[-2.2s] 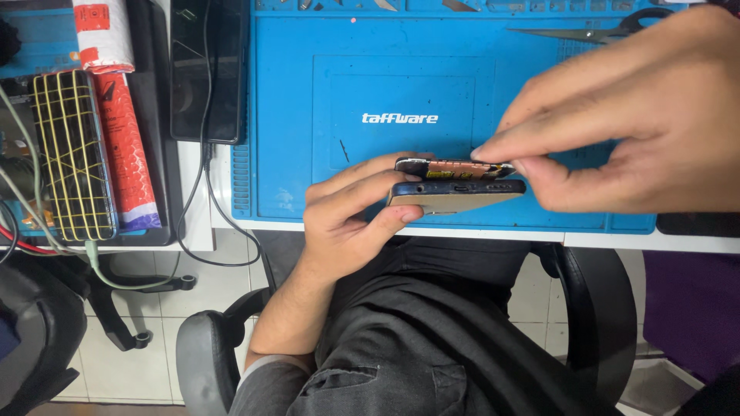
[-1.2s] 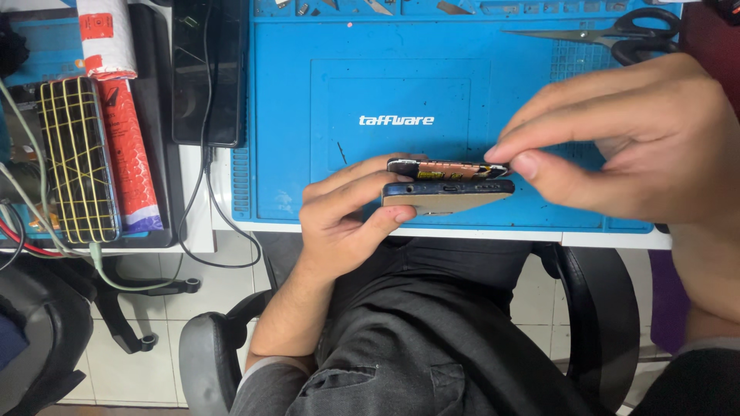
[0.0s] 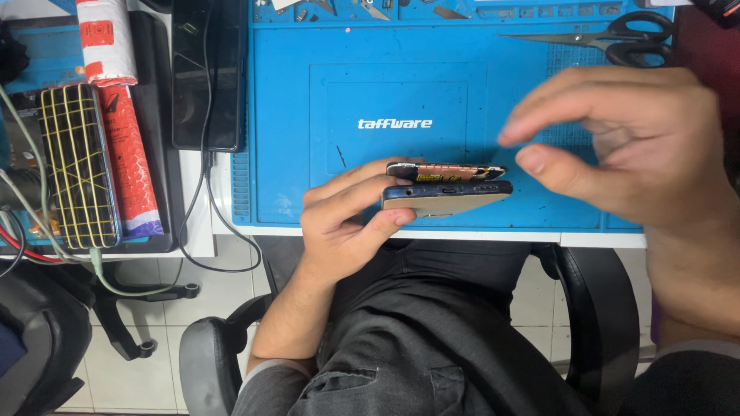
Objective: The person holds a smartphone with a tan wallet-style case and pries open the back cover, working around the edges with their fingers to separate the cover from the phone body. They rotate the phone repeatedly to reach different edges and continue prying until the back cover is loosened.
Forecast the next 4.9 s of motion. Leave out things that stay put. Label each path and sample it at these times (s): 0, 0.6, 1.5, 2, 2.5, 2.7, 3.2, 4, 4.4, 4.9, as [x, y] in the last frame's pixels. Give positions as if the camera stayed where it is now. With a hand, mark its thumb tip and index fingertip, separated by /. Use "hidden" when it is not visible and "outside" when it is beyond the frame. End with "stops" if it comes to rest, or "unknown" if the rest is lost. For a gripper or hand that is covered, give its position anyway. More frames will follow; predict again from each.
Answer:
smartphone with tan back cover: [446, 191] [446, 191] [447, 193] [440, 188] [310, 186] [200, 211] [194, 202] [406, 173] [406, 184] [389, 193]
left hand: [412, 211]/[403, 179] [411, 211]/[401, 181] [412, 212]/[403, 179] [406, 208]/[395, 174] [268, 197]/[255, 154] [167, 217]/[153, 183] [148, 214]/[131, 181] [374, 195]/[354, 172] [379, 198]/[358, 171] [403, 198]/[370, 171]
right hand: [525, 150]/[519, 131] [500, 156]/[522, 145] [508, 161]/[501, 150] [500, 156]/[493, 143] [509, 137]/[501, 109] [468, 244]/[456, 138] [427, 212]/[412, 135] [461, 176]/[464, 132] [453, 191]/[457, 160] [449, 208]/[438, 161]

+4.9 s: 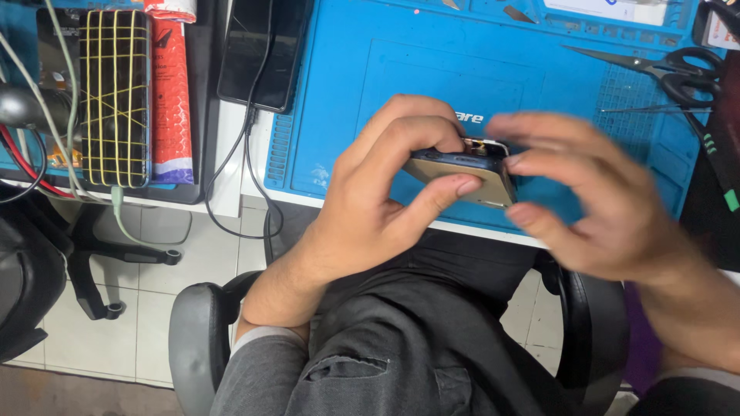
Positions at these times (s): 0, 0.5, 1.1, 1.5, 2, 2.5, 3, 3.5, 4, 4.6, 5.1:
smartphone with tan back cover: [462, 173] [463, 156] [465, 155] [462, 153] [459, 149] [465, 172] [479, 184] [478, 186] [477, 183] [481, 186] [483, 187]
left hand: [473, 181]/[449, 148] [456, 158]/[433, 126] [462, 161]/[437, 126] [456, 159]/[430, 124] [447, 151]/[420, 118] [438, 171]/[413, 147] [444, 185]/[417, 155] [442, 188]/[413, 160] [444, 192]/[418, 161] stops
right hand: [508, 200]/[513, 150] [495, 106]/[470, 100] [486, 105]/[470, 94] [486, 102]/[469, 94] [475, 93]/[462, 83] [473, 103]/[454, 94] [449, 138]/[452, 126] [468, 117]/[454, 124] [447, 138]/[441, 139] [456, 140]/[448, 137] [456, 141]/[448, 136]

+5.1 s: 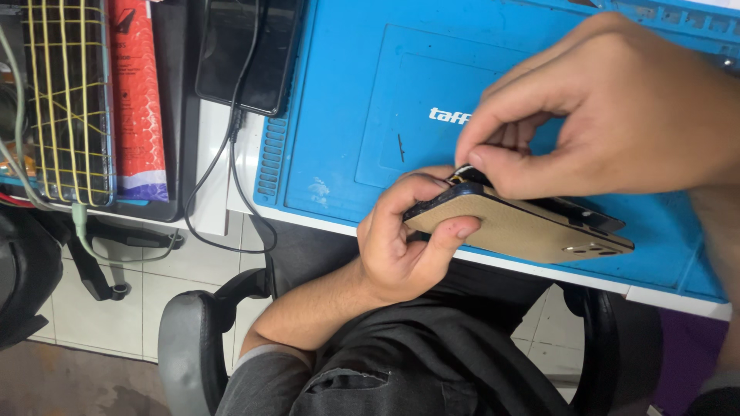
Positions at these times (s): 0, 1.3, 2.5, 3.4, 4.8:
left hand: [470, 222]/[440, 185] [449, 228]/[431, 192] [449, 236]/[432, 195] stops
right hand: [487, 163]/[477, 155] [462, 174]/[449, 168] [468, 187]/[448, 178] [479, 189]/[448, 177] [489, 198]/[453, 186]

